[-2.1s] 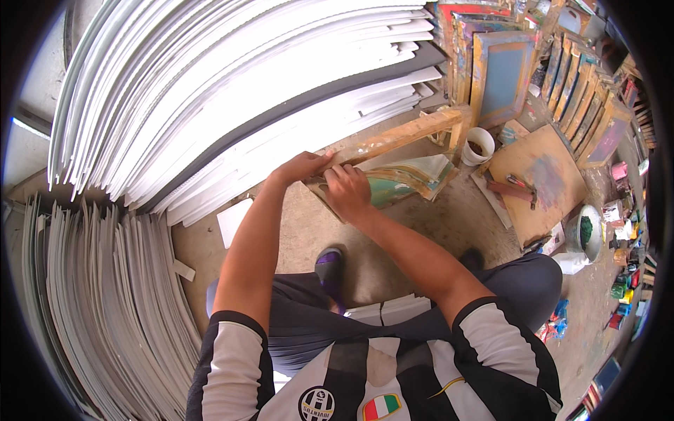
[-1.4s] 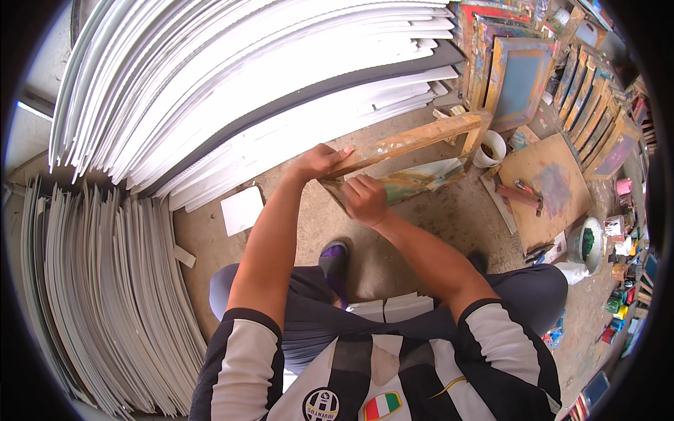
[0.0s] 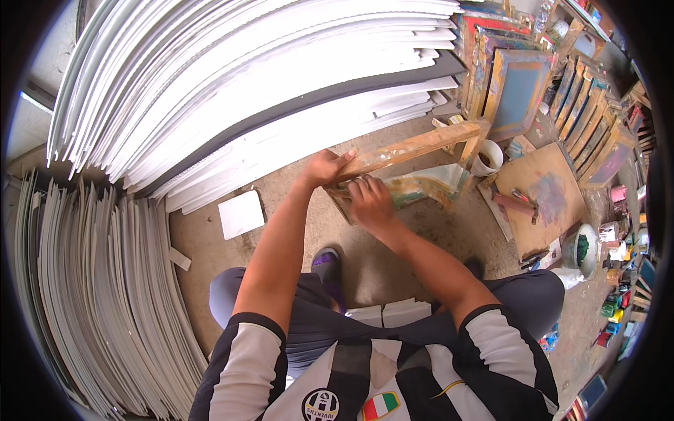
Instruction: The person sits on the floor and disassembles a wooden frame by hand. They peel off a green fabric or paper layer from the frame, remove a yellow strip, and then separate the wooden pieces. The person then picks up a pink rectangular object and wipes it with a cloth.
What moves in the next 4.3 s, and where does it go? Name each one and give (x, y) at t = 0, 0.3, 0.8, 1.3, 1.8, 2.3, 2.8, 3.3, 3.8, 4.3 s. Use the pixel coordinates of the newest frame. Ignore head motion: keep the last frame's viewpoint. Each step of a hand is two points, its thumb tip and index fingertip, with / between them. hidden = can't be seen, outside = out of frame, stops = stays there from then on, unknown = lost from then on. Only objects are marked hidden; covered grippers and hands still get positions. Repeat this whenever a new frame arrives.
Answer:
pale green mesh sheet: (423, 187) (421, 187) (420, 187) (420, 186) (403, 190) (410, 191) (413, 192) (424, 188) (418, 189) (414, 199)
left hand: (354, 151)/(336, 175) (353, 150)/(335, 175) (353, 152)/(333, 176) (352, 149)/(333, 173) (349, 140)/(331, 166) (351, 145)/(334, 169) (352, 148)/(334, 171) (350, 144)/(333, 169) (366, 171)/(342, 158) (362, 164)/(339, 154)
right hand: (348, 195)/(353, 191) (341, 196)/(350, 190) (349, 197)/(346, 188) (342, 197)/(343, 195) (360, 230)/(359, 229) (321, 189)/(336, 189) (330, 185)/(334, 188) (374, 186)/(382, 182) (348, 201)/(353, 196) (373, 230)/(374, 226)

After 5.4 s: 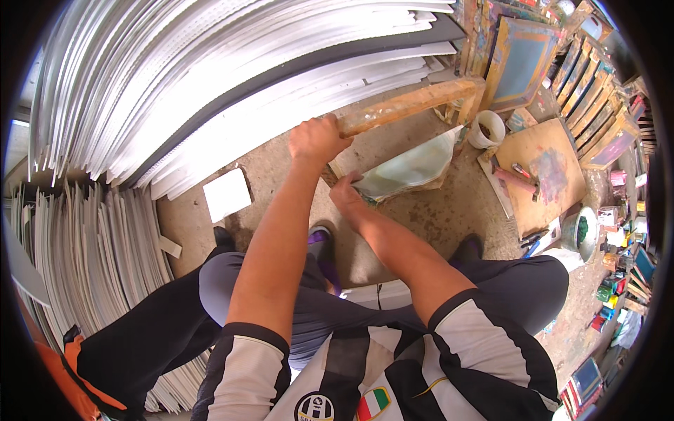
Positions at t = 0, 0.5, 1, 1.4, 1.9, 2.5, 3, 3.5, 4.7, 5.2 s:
wooden screen frame: (400, 137) (399, 140) (398, 140) (392, 130) (365, 128) (382, 88) (391, 94) (393, 102) (382, 88) (383, 92)
pale green mesh sheet: (411, 168) (416, 174) (415, 175) (409, 174) (372, 181) (398, 160) (377, 180) (381, 156) (374, 144) (381, 154)
left hand: (350, 141)/(329, 131) (343, 136)/(326, 128) (346, 140)/(327, 132) (353, 110)/(331, 92) (371, 65)/(350, 34) (325, 84)/(306, 91) (315, 68)/(309, 80) (316, 71)/(303, 92) (338, 62)/(317, 87) (339, 62)/(320, 92)
right hand: (348, 188)/(352, 178) (384, 222)/(387, 218) (355, 208)/(357, 201) (338, 208)/(339, 206) (295, 208)/(298, 205) (348, 124)/(347, 119) (337, 106)/(345, 105) (314, 117)/(320, 119) (321, 139)/(321, 139) (318, 130)/(329, 126)

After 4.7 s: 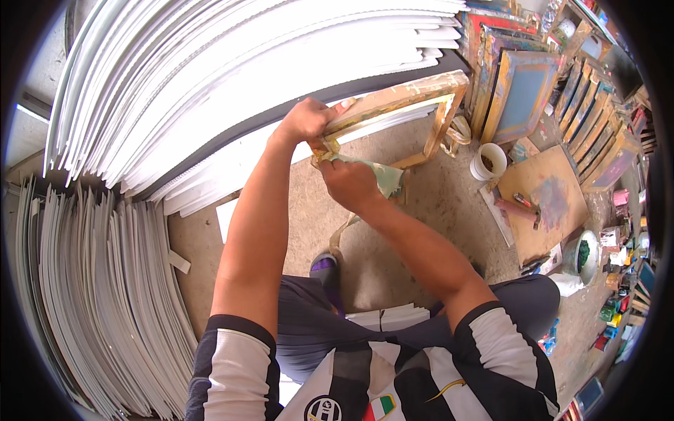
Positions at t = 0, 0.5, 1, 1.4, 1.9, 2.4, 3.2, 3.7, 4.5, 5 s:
wooden screen frame: (388, 126) (388, 130) (386, 122) (388, 122) (377, 118) (376, 117) (380, 121) (371, 122) (374, 120) (364, 121)
pale green mesh sheet: (379, 179) (386, 189) (378, 187) (377, 184) (369, 176) (341, 201) (375, 209) (398, 215) (399, 217) (427, 220)
left hand: (348, 103)/(329, 124) (349, 102)/(332, 129) (347, 99)/(330, 123) (346, 96)/(325, 124) (331, 83)/(314, 110) (304, 78)/(310, 99) (295, 117)/(311, 133) (288, 108)/(304, 122) (300, 131)/(316, 141) (292, 124)/(307, 133)
right hand: (331, 173)/(331, 174) (329, 165)/(339, 162) (311, 154)/(323, 148) (311, 154)/(316, 149) (344, 205)/(344, 200) (315, 167)/(347, 150) (353, 182)/(354, 181) (385, 236)/(386, 233) (347, 196)/(360, 182) (380, 219)/(381, 217)

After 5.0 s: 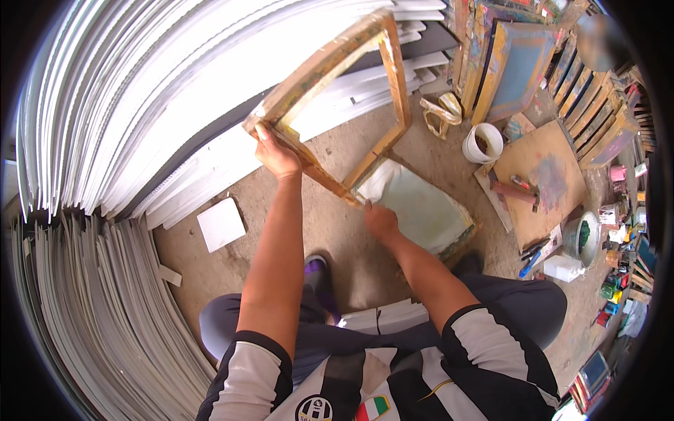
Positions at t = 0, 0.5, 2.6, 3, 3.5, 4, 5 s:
wooden screen frame: (339, 111) (340, 108) (363, 137) (374, 136) (367, 135) (365, 133) (360, 129)
pale green mesh sheet: (419, 208) (416, 206) (368, 276) (360, 278) (349, 280) (351, 273) (359, 244)
left hand: (256, 125)/(275, 132) (290, 150)/(302, 149) (385, 99)/(356, 99) (361, 129)/(340, 126) (301, 149)/(297, 170) (312, 149)/(298, 176) (307, 142)/(295, 167)
right hand: (368, 211)/(369, 209) (361, 207)/(363, 197) (302, 235)/(303, 228) (307, 199)/(311, 201) (305, 200)/(309, 194) (305, 195)/(307, 197) (303, 216)/(321, 188)

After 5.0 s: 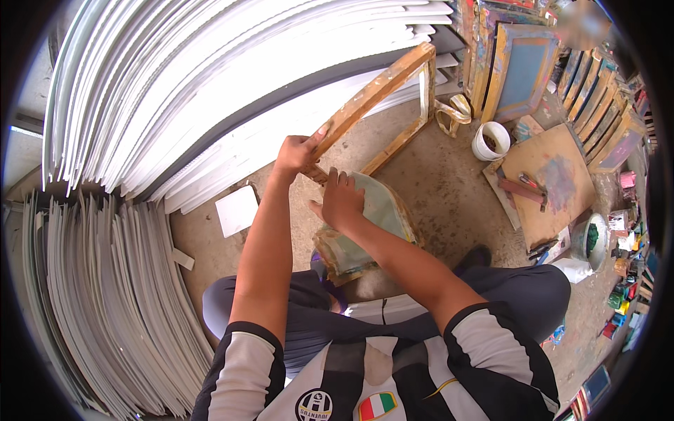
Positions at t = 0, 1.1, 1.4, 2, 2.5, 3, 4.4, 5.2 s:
wooden screen frame: (374, 121) (367, 125) (370, 126) (373, 125) (373, 121) (371, 122) (395, 128) (385, 98)
pale green mesh sheet: (369, 226) (401, 255) (407, 234) (425, 193) (425, 193) (421, 193) (472, 204) (472, 204)
left hand: (325, 129)/(313, 154) (318, 126)/(305, 151) (321, 125)/(308, 151) (326, 131)/(311, 155) (323, 129)/(310, 156) (321, 126)/(306, 135) (303, 167)/(307, 175) (309, 131)/(313, 124)
right hand: (318, 200)/(336, 175) (369, 229)/(370, 225) (392, 200)/(394, 194) (317, 188)/(325, 176) (327, 177)/(327, 173) (442, 177)/(456, 172) (454, 86)/(462, 86) (476, 94)/(477, 93)

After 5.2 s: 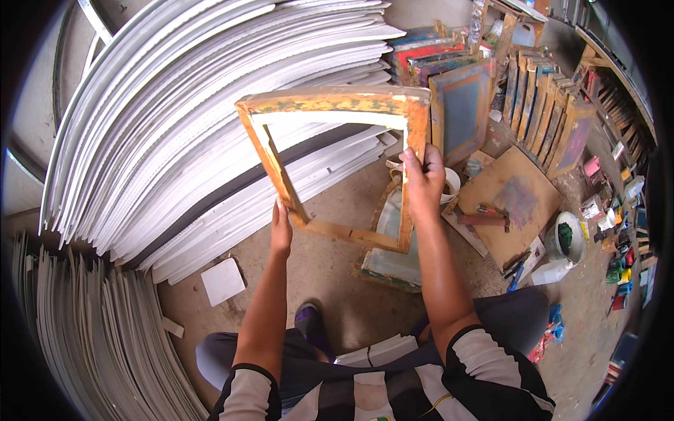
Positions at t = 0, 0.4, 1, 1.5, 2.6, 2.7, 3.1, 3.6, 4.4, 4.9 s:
wooden screen frame: (339, 168) (333, 179) (320, 217) (325, 218) (318, 215) (317, 215) (320, 211) (318, 210) (312, 214) (308, 215)
left hand: (282, 202)/(285, 197) (290, 137)/(310, 149) (285, 222)/(285, 204) (292, 236)/(285, 209) (275, 160)/(260, 181) (272, 160)/(260, 180) (275, 152)/(268, 167) (266, 160)/(258, 163) (256, 229)/(255, 246) (250, 219)/(249, 238)
right hand: (407, 151)/(410, 149) (346, 218)/(365, 203) (294, 269)/(300, 254) (319, 175)/(306, 178) (274, 187)/(276, 192) (274, 187)/(274, 194) (277, 171)/(265, 179) (269, 206)/(262, 212) (268, 207)/(254, 221) (264, 227)/(260, 240)

